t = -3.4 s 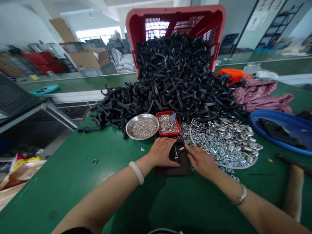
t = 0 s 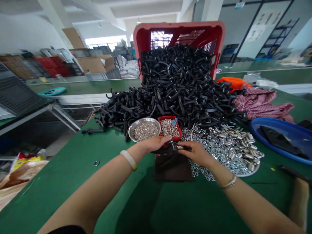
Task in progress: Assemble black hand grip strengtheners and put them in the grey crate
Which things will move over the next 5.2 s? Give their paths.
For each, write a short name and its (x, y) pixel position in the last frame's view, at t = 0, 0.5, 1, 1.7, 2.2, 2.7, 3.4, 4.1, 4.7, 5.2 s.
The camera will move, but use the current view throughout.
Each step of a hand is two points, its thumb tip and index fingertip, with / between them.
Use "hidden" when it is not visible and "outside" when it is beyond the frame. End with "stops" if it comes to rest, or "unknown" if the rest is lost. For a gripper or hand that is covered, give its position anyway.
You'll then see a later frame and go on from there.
black hand grip strengthener: (171, 149) (172, 157) (171, 156) (172, 156) (170, 158) (171, 158) (168, 156) (168, 156) (168, 156) (172, 157)
blue-handled tweezers: (175, 123) (175, 123) (173, 119) (182, 117) (185, 143) (187, 141) (170, 122) stops
left hand: (172, 137)/(172, 148) (169, 152)/(165, 142) (169, 152)/(169, 140) (169, 153)/(169, 140) (168, 150)/(168, 140) (168, 150)/(168, 140) (147, 138)/(146, 137) (142, 133)/(142, 133) (148, 138)/(149, 137) (168, 147)/(170, 146)
right hand: (179, 150)/(175, 145) (179, 144)/(180, 145) (174, 122)/(177, 122) (176, 120)/(176, 121) (178, 145)/(178, 146) (179, 140)/(181, 141) (152, 134)/(153, 134) (150, 134)/(150, 134) (154, 131)/(153, 132) (184, 147)/(181, 145)

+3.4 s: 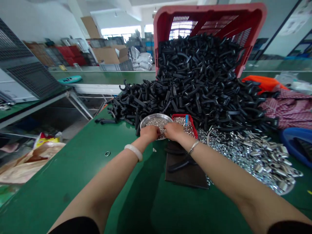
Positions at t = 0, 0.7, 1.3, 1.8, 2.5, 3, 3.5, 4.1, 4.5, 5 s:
left hand: (160, 135)/(158, 133) (155, 129)/(155, 129) (162, 134)/(162, 134) (183, 148)/(184, 147) (183, 148)/(183, 147) (183, 148)/(183, 148) (188, 139)/(185, 145) (164, 130)/(165, 129) (177, 144)/(177, 143) (180, 150)/(180, 149)
right hand: (166, 131)/(166, 131) (163, 131)/(163, 131) (168, 128)/(167, 129) (202, 150)/(197, 148) (202, 153)/(196, 149) (200, 154)/(193, 148) (187, 143)/(185, 141) (191, 152)/(188, 152) (190, 153)/(188, 151) (190, 156)/(185, 153)

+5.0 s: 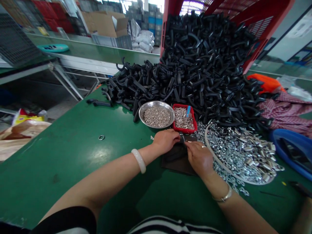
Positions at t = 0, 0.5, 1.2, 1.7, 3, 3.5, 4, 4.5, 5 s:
wooden-handled hammer: (307, 209) (307, 209) (307, 209) (307, 209) hidden (251, 169) (235, 163) (220, 158) (219, 149)
black hand grip strengthener: (178, 148) (176, 148) (183, 150) (183, 151) (189, 150) (191, 151) (191, 151) (192, 150) (186, 148)
left hand: (179, 140)/(179, 139) (178, 141)/(178, 140) (186, 142)/(186, 142) (185, 142)/(185, 142) (186, 152)/(189, 148) (182, 155)/(190, 147) (182, 155)/(190, 147) (181, 155)/(189, 147) (180, 152)/(181, 139)
right hand: (189, 147)/(184, 143) (188, 151)/(181, 145) (193, 162)/(187, 149) (194, 162)/(187, 150) unknown

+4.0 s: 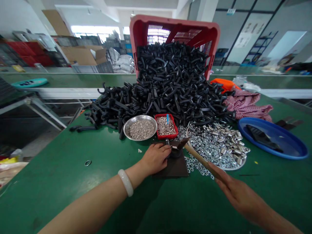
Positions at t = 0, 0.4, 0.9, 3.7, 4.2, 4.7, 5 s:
wooden-handled hammer: (207, 154) (194, 153) (191, 145) (277, 182) stops
black hand grip strengthener: (172, 153) (172, 152) (168, 152) (120, 156) stops
black plastic grip handle: hidden hidden hidden (141, 89) (172, 149) (186, 144) (186, 143)
small steel spring: hidden hidden hidden hidden (222, 126) (227, 140) (223, 146)
left hand: (166, 159)/(172, 150) (165, 159)/(172, 150) (164, 157)/(163, 144) (145, 89)/(141, 88) (173, 154)/(176, 146) (183, 146)/(184, 144) (183, 143)/(183, 141)

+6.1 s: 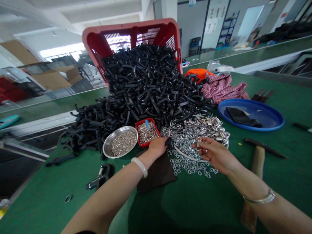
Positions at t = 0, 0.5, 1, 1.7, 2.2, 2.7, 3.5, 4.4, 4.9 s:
black plastic grip handle: (169, 143) (158, 153) (154, 154) (154, 164) (149, 158) (153, 158) (161, 157) (154, 158) (154, 159)
small steel spring: (198, 142) (172, 142) (167, 144) (157, 143) (170, 134) (167, 138) (161, 145) hidden hidden
left hand: (168, 146)/(169, 143) (167, 146)/(165, 144) (162, 148)/(161, 147) (161, 154)/(163, 155) (150, 147)/(155, 148) (153, 146)/(157, 151) (159, 144)/(162, 146) (156, 143)/(158, 148) (157, 144)/(159, 149)
right hand: (199, 143)/(198, 139) (173, 143)/(172, 138) (169, 145)/(168, 141) (161, 143)/(154, 141) (167, 138)/(165, 138) (168, 138)/(168, 140) (164, 144)/(162, 147) (178, 126)/(176, 127) (173, 130)/(178, 126)

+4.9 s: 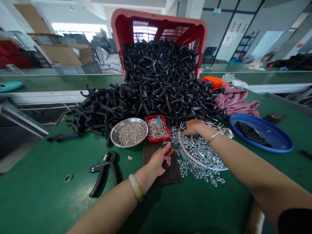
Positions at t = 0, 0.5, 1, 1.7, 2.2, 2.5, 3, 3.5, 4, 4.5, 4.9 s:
black plastic grip handle: (165, 157) (165, 157) (165, 157) (165, 157) (163, 154) (160, 147) (163, 149) (165, 143) (163, 143) (163, 144) (165, 145)
small steel spring: hidden hidden hidden (166, 143) (164, 142) (162, 133) (165, 136) (161, 133) hidden hidden hidden
thin metal adjusting bolt: hidden hidden (185, 127) (175, 140) hidden hidden hidden hidden hidden hidden hidden
left hand: (171, 143)/(171, 148) (171, 143)/(171, 148) (171, 143)/(171, 148) (168, 143)/(170, 149) (165, 144)/(166, 149) (161, 143)/(164, 148) (158, 145)/(169, 152) (168, 139)/(166, 144) (166, 138)/(163, 144) (165, 138)/(164, 145) (166, 141)/(165, 147)
right hand: (184, 133)/(189, 130) (188, 135)/(187, 131) (186, 130)/(186, 130) (181, 139)/(179, 138) (164, 149)/(164, 134) (169, 153)/(165, 146) (168, 160)/(164, 154) (172, 142)/(173, 143) (168, 140)/(171, 148) (171, 141)/(173, 154) (169, 144)/(171, 149)

